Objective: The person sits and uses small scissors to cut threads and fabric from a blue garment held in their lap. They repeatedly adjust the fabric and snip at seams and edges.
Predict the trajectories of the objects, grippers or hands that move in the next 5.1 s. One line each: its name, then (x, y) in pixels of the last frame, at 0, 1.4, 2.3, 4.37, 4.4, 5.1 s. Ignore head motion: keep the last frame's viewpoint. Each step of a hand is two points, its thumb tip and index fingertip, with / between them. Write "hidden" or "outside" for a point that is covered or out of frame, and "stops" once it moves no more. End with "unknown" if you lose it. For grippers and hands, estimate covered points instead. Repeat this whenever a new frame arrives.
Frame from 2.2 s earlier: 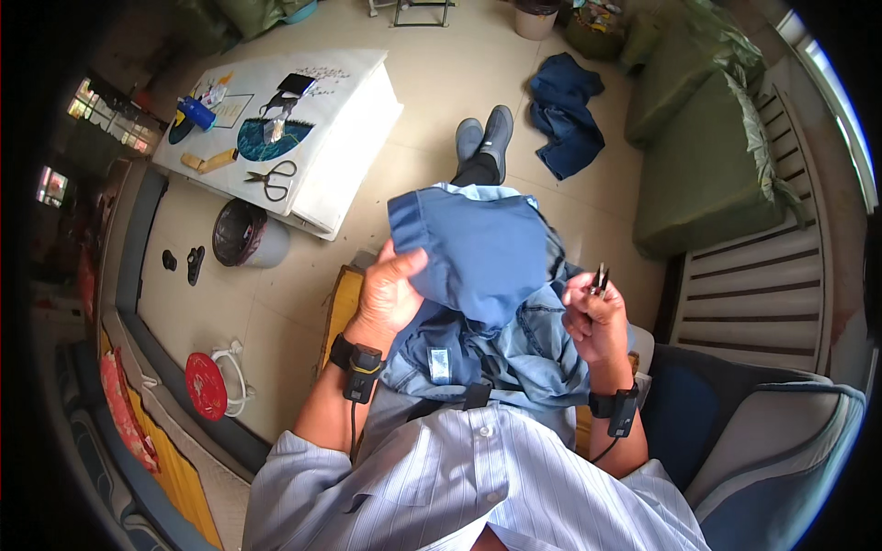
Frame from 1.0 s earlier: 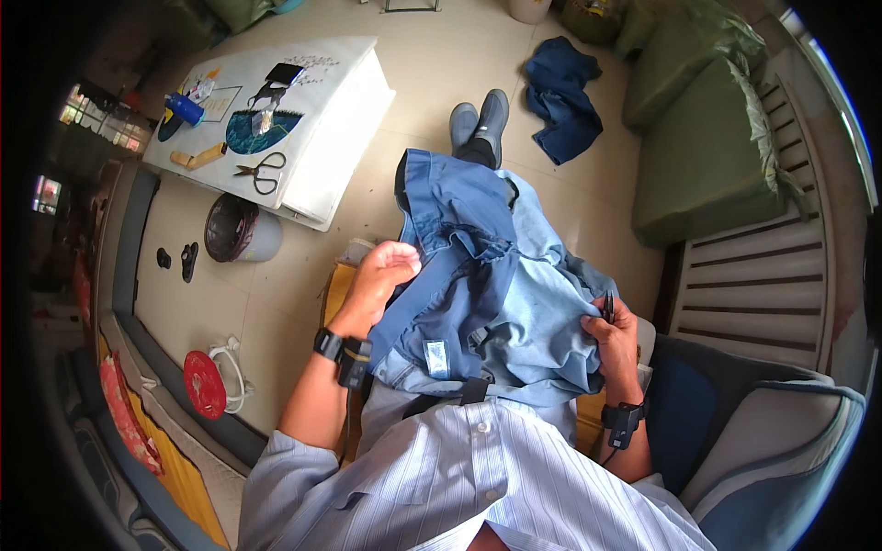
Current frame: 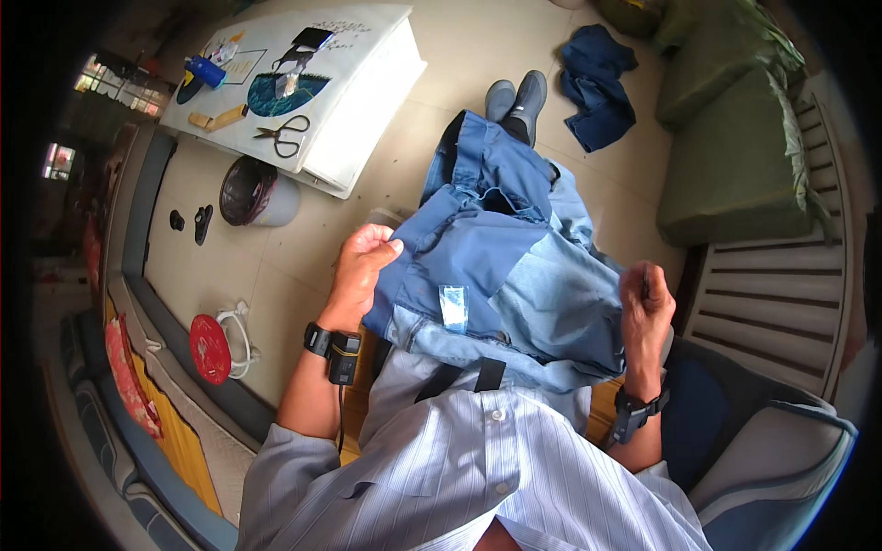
blue garment with gray lining: (496, 264) (512, 253) (526, 253) (520, 252) (521, 252) (530, 253)
small black thread snips: (645, 288) (523, 271) (588, 254) (534, 275) (536, 276) (552, 318)
left hand: (398, 243)/(394, 240) (448, 286)/(445, 284) (413, 283)/(409, 274) (465, 247)/(467, 240) (463, 247)/(466, 240) (470, 240)/(475, 245)
right hand: (627, 278)/(630, 274) (500, 284)/(501, 278) (568, 263)/(573, 262) (509, 285)/(512, 282) (511, 286)/(516, 283) (523, 319)/(533, 317)

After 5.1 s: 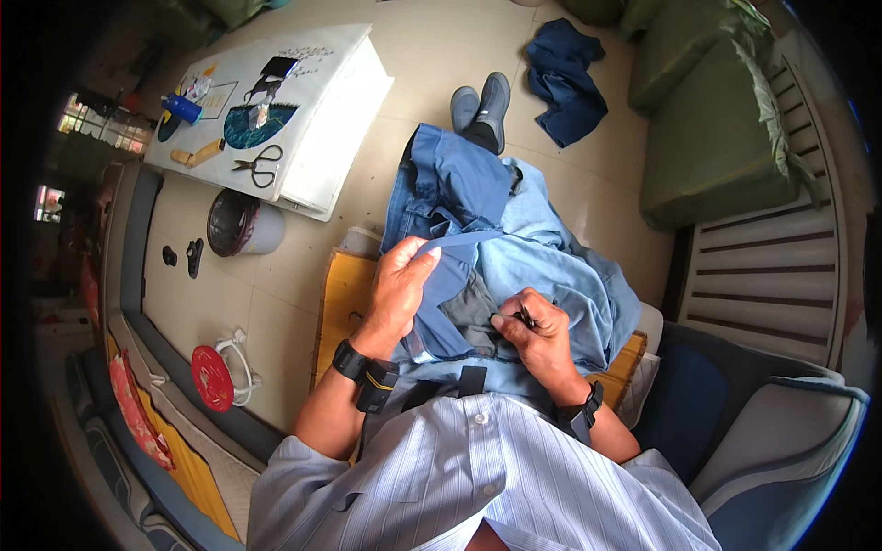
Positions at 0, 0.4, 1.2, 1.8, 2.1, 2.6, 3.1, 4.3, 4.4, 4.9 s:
small black thread snips: (525, 318) (516, 331) (568, 267) (498, 318) (510, 307) (507, 292) (530, 291) (505, 286) (505, 286) (514, 273)
left hand: (436, 250)/(442, 254) (421, 248)/(425, 247) (420, 307)/(415, 302) (416, 290)/(427, 281) (431, 307)/(442, 287) (466, 337)/(462, 296) (460, 316)/(467, 289) (467, 307)/(473, 290) (462, 308)/(469, 292) (461, 321)/(465, 287)
right hand: (496, 322)/(506, 320) (494, 331)/(500, 326) (534, 273)/(542, 279) (481, 333)/(491, 319) (478, 315)/(493, 303) (475, 314)/(488, 294) (498, 318)/(501, 281) (482, 308)/(491, 296) (487, 309)/(492, 298) (486, 297)/(495, 280)

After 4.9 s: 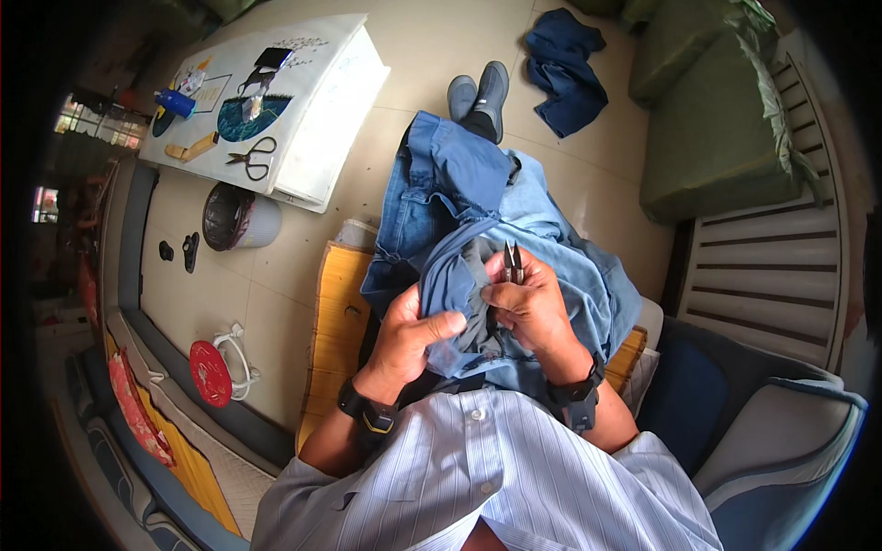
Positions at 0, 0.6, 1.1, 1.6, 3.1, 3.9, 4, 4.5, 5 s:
blue garment with gray lining: (491, 241) (488, 245) (491, 246) (488, 250) (476, 240) stops
small black thread snips: (513, 267) (509, 292) (508, 285) (506, 315) (522, 274) (513, 323) (493, 323) stops
left hand: (457, 317)/(462, 282) (455, 311)/(463, 290) (439, 299)/(453, 279) (408, 259)/(420, 237) (446, 295)/(461, 284) (439, 297)/(448, 297) stops
right hand: (484, 292)/(493, 275) (479, 322)/(491, 298) (477, 317)/(486, 288) (478, 342)/(484, 325) (488, 299)/(490, 270) (503, 342)/(504, 312) (497, 340)/(500, 310) stops

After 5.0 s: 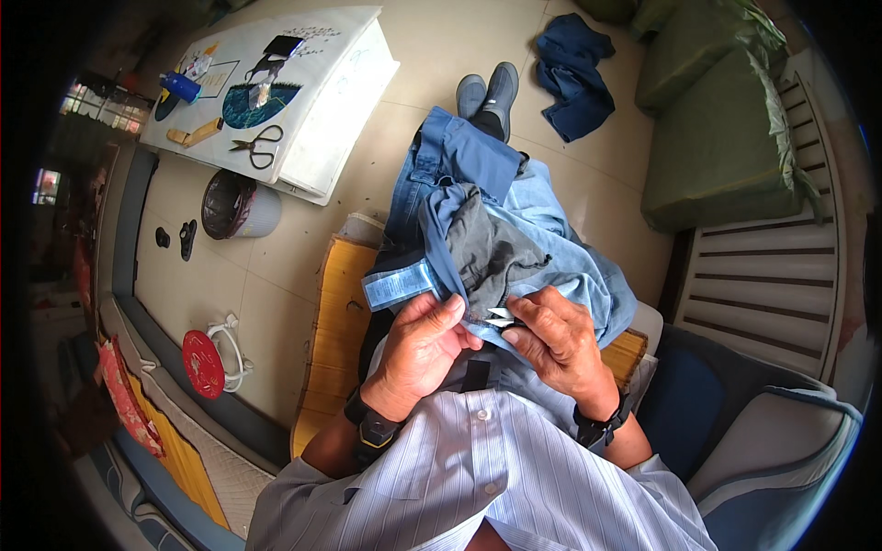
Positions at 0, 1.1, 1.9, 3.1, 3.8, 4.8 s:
right hand: (508, 335)/(514, 306) (502, 336)/(507, 312) (501, 339)/(507, 317) (513, 346)/(513, 331) (499, 337)/(507, 318) (512, 340)/(504, 338)

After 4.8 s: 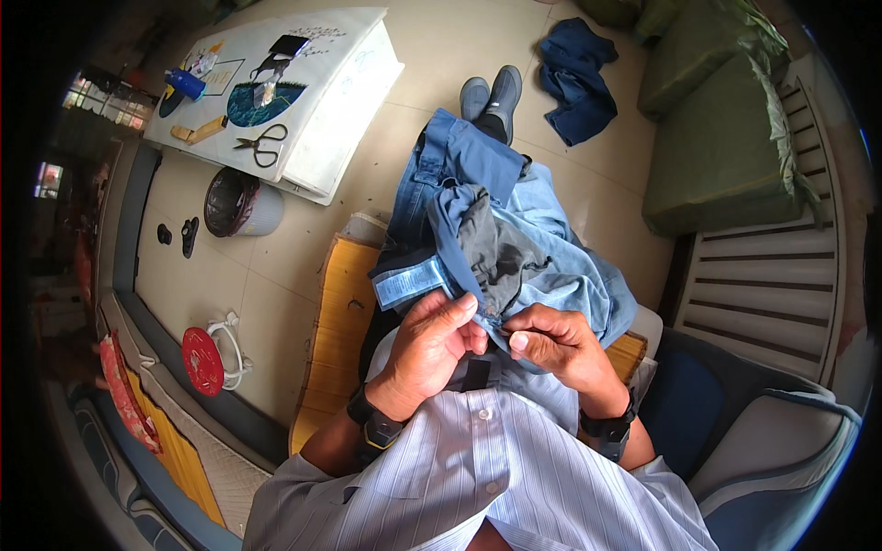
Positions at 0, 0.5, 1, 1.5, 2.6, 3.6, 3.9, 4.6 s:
small black thread snips: (507, 331) (507, 331) (504, 330) (503, 330) (525, 271) (508, 325) (502, 328) (497, 329)
left hand: (465, 300)/(471, 303) (465, 300)/(471, 307) (463, 306)/(475, 307) (469, 323)/(480, 310) (473, 327)/(467, 311) (476, 312)/(478, 315) stops
right hand: (513, 340)/(505, 338) (519, 333)/(507, 341) (517, 331)/(504, 336) (515, 330)/(503, 335) (493, 294)/(507, 266) (531, 327)/(508, 324) (518, 336)/(503, 338) (505, 333)/(500, 331)

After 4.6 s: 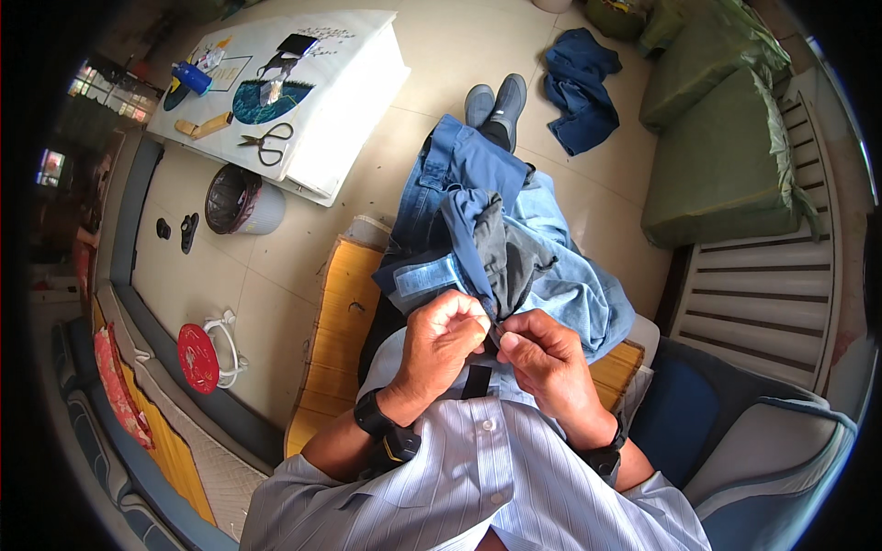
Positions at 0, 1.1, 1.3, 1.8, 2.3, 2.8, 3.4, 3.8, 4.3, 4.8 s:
blue garment with gray lining: (495, 245) (511, 245) (513, 243) (516, 250) (511, 252) (509, 252) (508, 251) (504, 252) (499, 252) (494, 252)
small black thread snips: (499, 333) (543, 271) (518, 273) (556, 298) (538, 352) (497, 363) (495, 360) (488, 365) (471, 291) (478, 324)
left hand: (482, 320)/(482, 324) (495, 322)/(494, 294) (500, 319)/(481, 301) (462, 298)/(453, 303) (451, 294)/(451, 282) (476, 298)/(468, 273) (395, 263)/(400, 249) (408, 280)/(406, 264) (368, 273)/(379, 267) (353, 290)/(348, 265)
right hand: (507, 337)/(502, 335) (528, 283)/(523, 282) (514, 282)/(505, 278) (523, 310)/(530, 299) (513, 350)/(518, 344) (495, 368)/(490, 359) (492, 367)/(490, 358) (485, 370)/(483, 361) (453, 308)/(460, 289) (459, 336)/(462, 325)

